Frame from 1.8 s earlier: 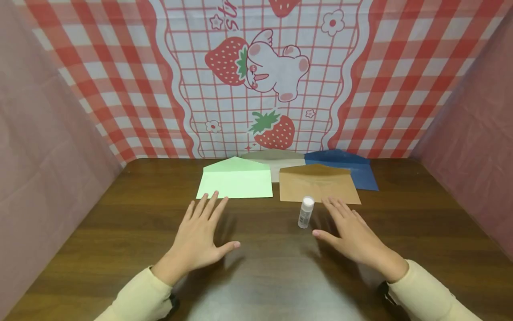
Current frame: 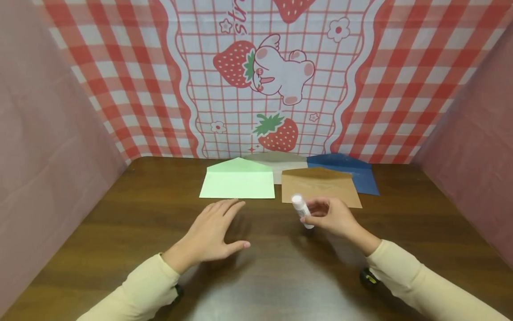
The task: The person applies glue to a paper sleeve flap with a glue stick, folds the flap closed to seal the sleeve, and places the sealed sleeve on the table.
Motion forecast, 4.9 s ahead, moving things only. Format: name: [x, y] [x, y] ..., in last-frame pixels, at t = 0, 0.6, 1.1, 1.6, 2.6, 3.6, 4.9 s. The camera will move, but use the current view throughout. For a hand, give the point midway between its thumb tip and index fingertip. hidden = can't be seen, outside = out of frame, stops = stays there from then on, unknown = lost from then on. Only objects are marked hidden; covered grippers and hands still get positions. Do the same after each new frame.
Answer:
white glue stick: [304, 213] [291, 220] [284, 231] [286, 237] [286, 239] [286, 239] [295, 230]
small translucent cap: [297, 201] [274, 213] [266, 224] [263, 231] [264, 234] [264, 236] [203, 228]
left hand: [252, 221] [257, 218] [267, 224] [267, 230] [271, 235] [267, 237] [211, 228]
right hand: [306, 213] [295, 225] [288, 234] [286, 240] [287, 240] [286, 240] [298, 231]

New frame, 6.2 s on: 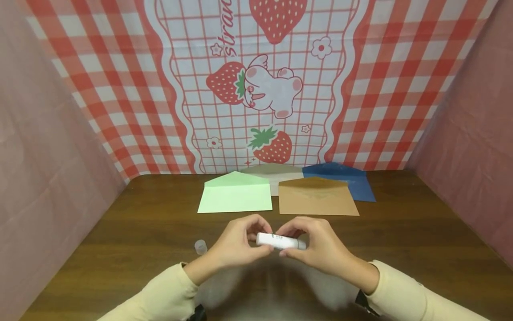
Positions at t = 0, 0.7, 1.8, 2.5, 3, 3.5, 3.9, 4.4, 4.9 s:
white glue stick: [281, 242] [272, 233] [272, 256] [269, 250] [269, 253] [272, 243] [275, 239] [274, 239] [271, 226]
left hand: [275, 240] [265, 232] [276, 253] [275, 249] [276, 253] [277, 241] [273, 241] [274, 242] [272, 231]
right hand: [283, 243] [295, 234] [286, 247] [283, 241] [284, 246] [289, 233] [292, 229] [293, 229] [289, 222]

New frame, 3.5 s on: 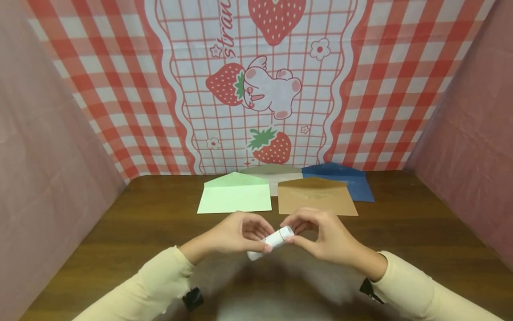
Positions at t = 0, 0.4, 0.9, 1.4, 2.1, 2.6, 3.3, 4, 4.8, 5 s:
white glue stick: [271, 243] [274, 239] [273, 239] [270, 226] [282, 222] [306, 215] [318, 211] [322, 203] [301, 215] [294, 221]
brown paper envelope: [317, 197] [317, 197] [317, 197] [317, 197] [317, 197] [317, 197] [317, 197] [316, 199] [291, 259] [285, 259]
left hand: [276, 241] [272, 241] [273, 241] [271, 231] [276, 224] [259, 201] [281, 179] [286, 187] [257, 228] [251, 229]
right hand: [288, 233] [291, 229] [292, 229] [288, 222] [286, 217] [308, 211] [322, 207] [324, 200] [305, 212] [296, 217]

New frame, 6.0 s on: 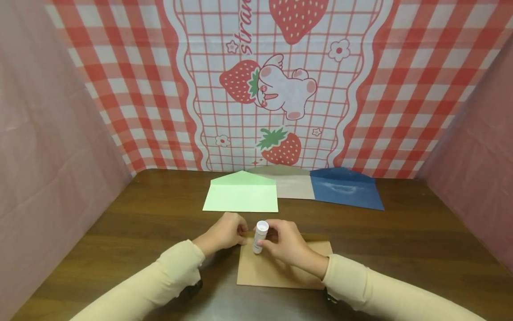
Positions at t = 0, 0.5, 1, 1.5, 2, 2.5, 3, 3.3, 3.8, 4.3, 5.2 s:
white glue stick: [260, 237] [260, 236] [273, 238] [295, 240] [322, 242] [327, 238] [281, 238] [257, 238] [268, 238] [296, 241] [318, 239]
right hand: [261, 235] [262, 237] [275, 238] [296, 240] [321, 241] [328, 235] [282, 238] [259, 237] [269, 238] [297, 239] [317, 238]

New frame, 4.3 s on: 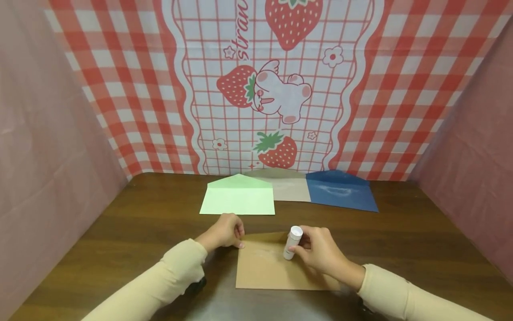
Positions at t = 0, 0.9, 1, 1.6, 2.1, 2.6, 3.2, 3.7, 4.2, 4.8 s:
white glue stick: [293, 243] [314, 240] [303, 241] [254, 241] [262, 240] [285, 242] [307, 244] [317, 243] [316, 241] [290, 236]
right hand: [294, 241] [313, 240] [304, 241] [256, 240] [265, 241] [286, 242] [307, 243] [317, 242] [318, 239] [292, 234]

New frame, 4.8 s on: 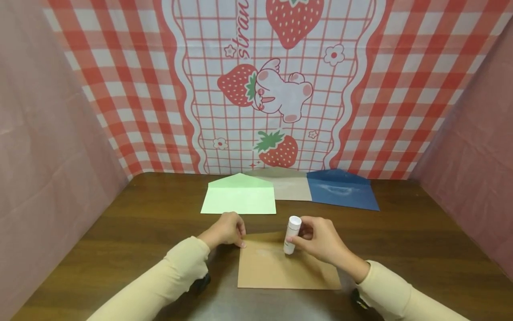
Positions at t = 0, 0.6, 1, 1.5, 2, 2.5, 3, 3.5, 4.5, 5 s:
white glue stick: [292, 235] [256, 238] [254, 239] [260, 240] [266, 241] [274, 242] [286, 242] [301, 242] [331, 222] [319, 216]
left hand: [250, 241] [250, 241] [249, 240] [250, 240] [250, 240] [249, 240] [250, 241] [250, 241] [256, 233] [272, 248]
right hand: [294, 233] [257, 237] [255, 238] [261, 239] [268, 241] [276, 240] [287, 240] [303, 240] [333, 216] [322, 208]

